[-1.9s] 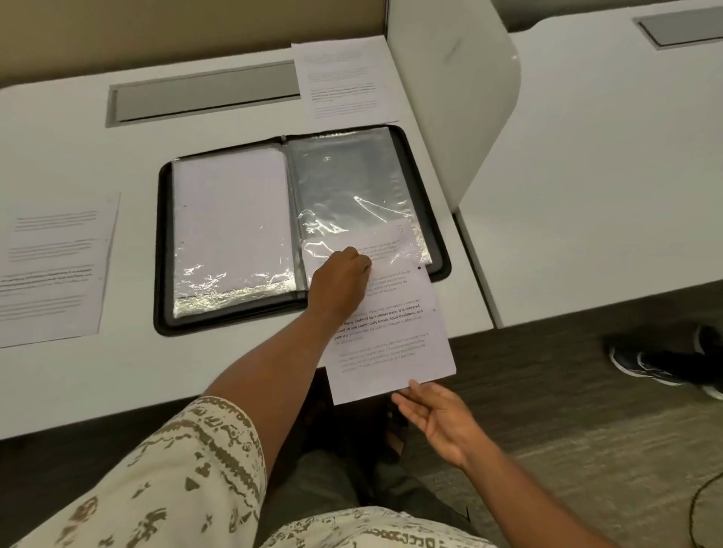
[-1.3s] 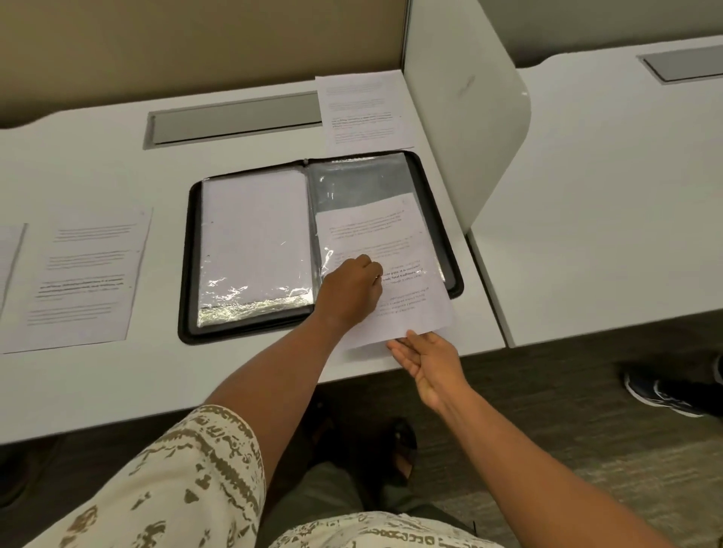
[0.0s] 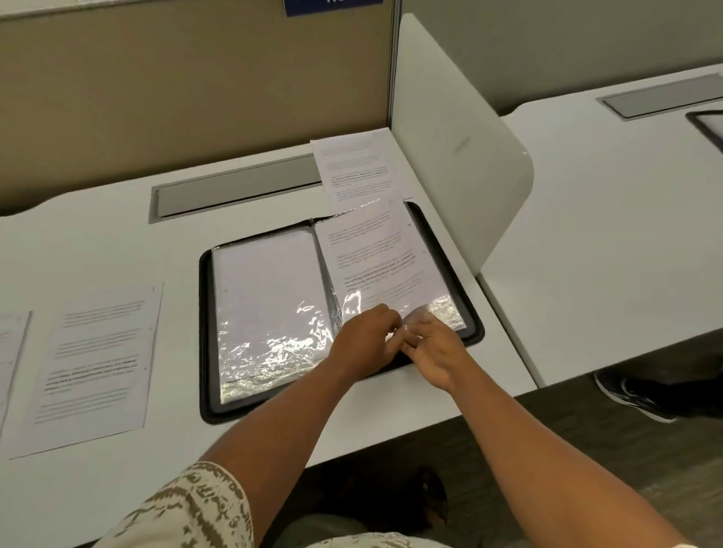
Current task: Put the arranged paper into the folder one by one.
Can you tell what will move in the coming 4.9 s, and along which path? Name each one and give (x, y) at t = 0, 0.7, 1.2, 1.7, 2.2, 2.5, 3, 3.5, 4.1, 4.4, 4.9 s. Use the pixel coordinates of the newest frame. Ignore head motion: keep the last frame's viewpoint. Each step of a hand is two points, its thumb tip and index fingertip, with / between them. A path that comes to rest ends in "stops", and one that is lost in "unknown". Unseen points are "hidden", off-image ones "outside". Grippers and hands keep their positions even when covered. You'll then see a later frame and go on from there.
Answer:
printed paper sheet: (378, 260) (368, 268) (286, 269) (271, 302) (276, 297) stops
printed paper sheet: (358, 169) (358, 169) (358, 169) (358, 169) (358, 169) (358, 169) (358, 169) (360, 171) (364, 185) (356, 217) (359, 280)
clear plastic sleeve: (384, 269) (372, 279) (289, 275) (274, 309) stops
left hand: (401, 330)/(396, 330) (377, 304)/(368, 296) (263, 290)/(268, 303) (222, 340)/(214, 324) (264, 270)/(268, 266) (317, 213)/(317, 212) (335, 192)/(320, 193) (331, 187)/(322, 191) (310, 197)/(315, 197) (308, 228)/(305, 234) (313, 308)/(315, 301)
right hand: (403, 332)/(399, 321) (413, 296)/(410, 298) (273, 313)/(270, 322) (296, 353)/(290, 336) (331, 254)/(328, 244) (382, 192)/(385, 179) (402, 178)/(406, 179) (401, 173)/(396, 170) (411, 207)/(408, 202) (409, 236)/(405, 232) (419, 304)/(413, 295)

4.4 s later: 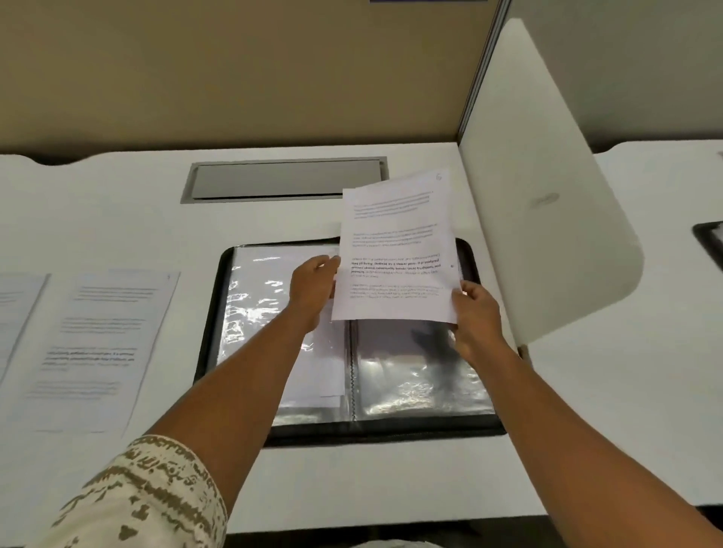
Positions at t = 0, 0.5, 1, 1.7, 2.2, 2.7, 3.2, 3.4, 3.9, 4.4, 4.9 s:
printed paper sheet: (396, 249) (383, 333) (413, 414) (435, 521) outside outside outside outside outside outside outside
clear plastic sleeve: (416, 350) (416, 350) (416, 350) (416, 350) (417, 322) stops
left hand: (340, 256)/(335, 258) (324, 354)/(328, 347) (347, 433)/(353, 422) (371, 401)/(369, 388) (429, 414)/(424, 398) (417, 400)/(410, 416) (432, 397)/(418, 405) (432, 406)/(425, 410) (442, 400)/(440, 398) (450, 412)/(447, 408) (452, 405)/(443, 401)
right hand: (453, 289)/(450, 282) (447, 382)/(442, 367) (475, 393)/(466, 387) (491, 482)/(478, 476) (494, 495)/(481, 507) (495, 484)/(484, 505) (489, 470)/(484, 493) (488, 469)/(485, 492) (494, 463)/(519, 486) (487, 478)/(525, 504) (499, 454)/(514, 483)

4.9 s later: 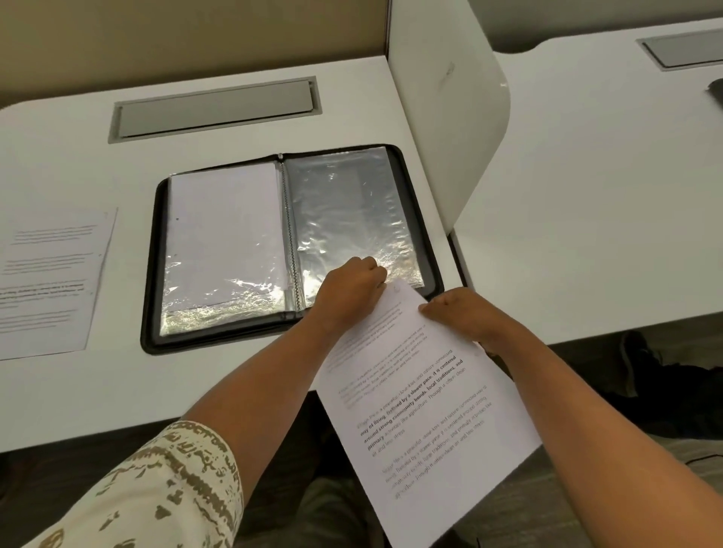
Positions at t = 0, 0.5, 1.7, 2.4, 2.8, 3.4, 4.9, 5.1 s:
printed paper sheet: (423, 404) (418, 394) (378, 357) (371, 343) (371, 340) (369, 330) (372, 327) (372, 324)
clear plastic sleeve: (351, 223) (351, 220) (349, 215) (343, 213) (343, 213) (336, 212) (349, 221) (349, 222)
left hand: (382, 280)/(376, 281) (389, 279)/(378, 286) (369, 285)/(387, 267) (323, 281)/(330, 266) (348, 287)/(342, 279) (352, 284)/(345, 278) (359, 293)/(358, 293) (359, 290)/(357, 292)
right hand: (420, 306)/(431, 325) (422, 300)/(428, 322) (371, 304)/(383, 280) (350, 296)/(378, 269) (347, 296)/(356, 271) (312, 312)/(320, 265) (459, 369)/(449, 385) (420, 396)/(407, 400)

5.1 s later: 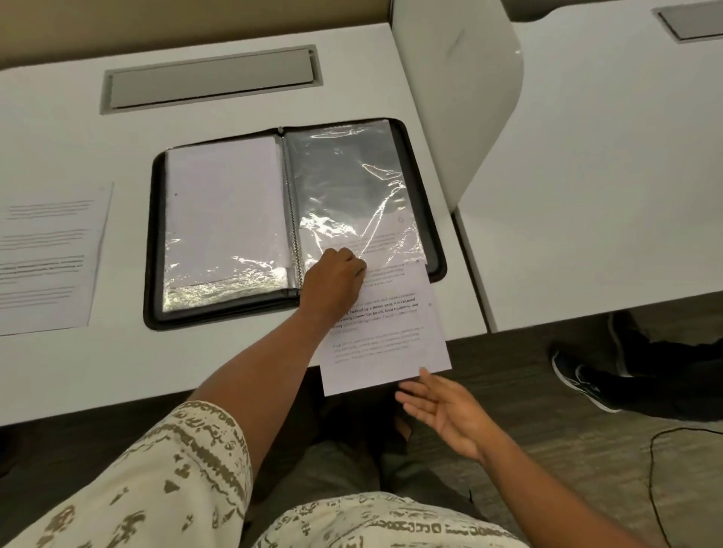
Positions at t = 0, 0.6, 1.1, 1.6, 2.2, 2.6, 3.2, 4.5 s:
printed paper sheet: (375, 302) (365, 257) (350, 201) (339, 172) (334, 182) (317, 185) (223, 192) (168, 225)
clear plastic sleeve: (352, 198) (354, 202) (350, 198) (343, 181) (338, 193) (320, 195) (226, 201) (175, 239)
left hand: (362, 268)/(360, 270) (355, 265)/(354, 267) (349, 264)/(346, 265) (343, 266)/(339, 265) (339, 265)/(341, 263) (314, 234)/(311, 225) (192, 228)/(193, 244) outside/(2, 318)
right hand: (422, 371)/(409, 375) (395, 320)/(394, 321) (373, 268)/(369, 272) (368, 248)/(366, 240) (401, 235)/(401, 248) (353, 227)/(355, 227) (218, 243)/(222, 240) (54, 305)/(55, 287)

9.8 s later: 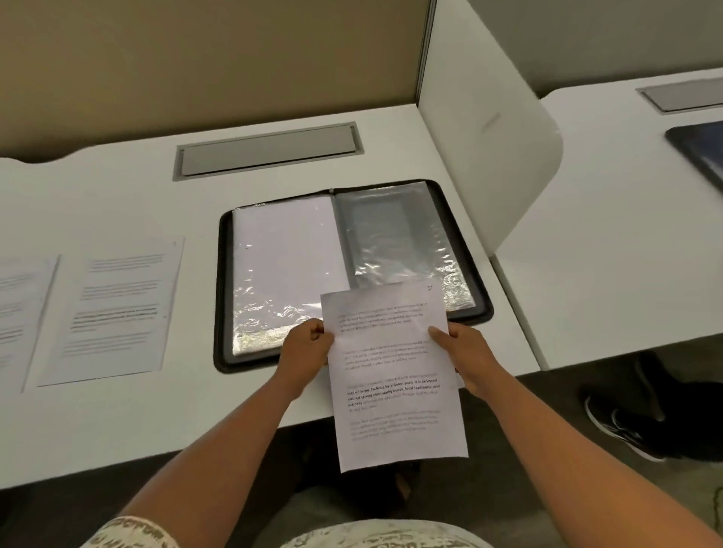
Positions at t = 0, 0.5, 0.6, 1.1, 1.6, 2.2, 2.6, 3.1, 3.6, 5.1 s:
printed paper sheet: (393, 373) (451, 415) (461, 420) (467, 412) (473, 413) (468, 409) (477, 405) (477, 410) (472, 394) (434, 361)
left hand: (328, 337)/(335, 336) (382, 315)/(388, 309) (401, 317)/(399, 305) (404, 306)/(399, 311) (398, 316)/(397, 317) (420, 304)/(403, 305) (405, 312)/(407, 306) (419, 314)/(408, 318) (402, 323)/(404, 322) (407, 318)/(422, 303)
right hand: (430, 329)/(423, 331) (472, 361)/(466, 370) (476, 361)/(471, 372) (480, 348)/(476, 364) (477, 347)/(478, 366) (464, 342)/(469, 359) (470, 336)/(472, 345) (468, 335)/(471, 338) (480, 313)/(486, 331) (407, 309)/(421, 275)

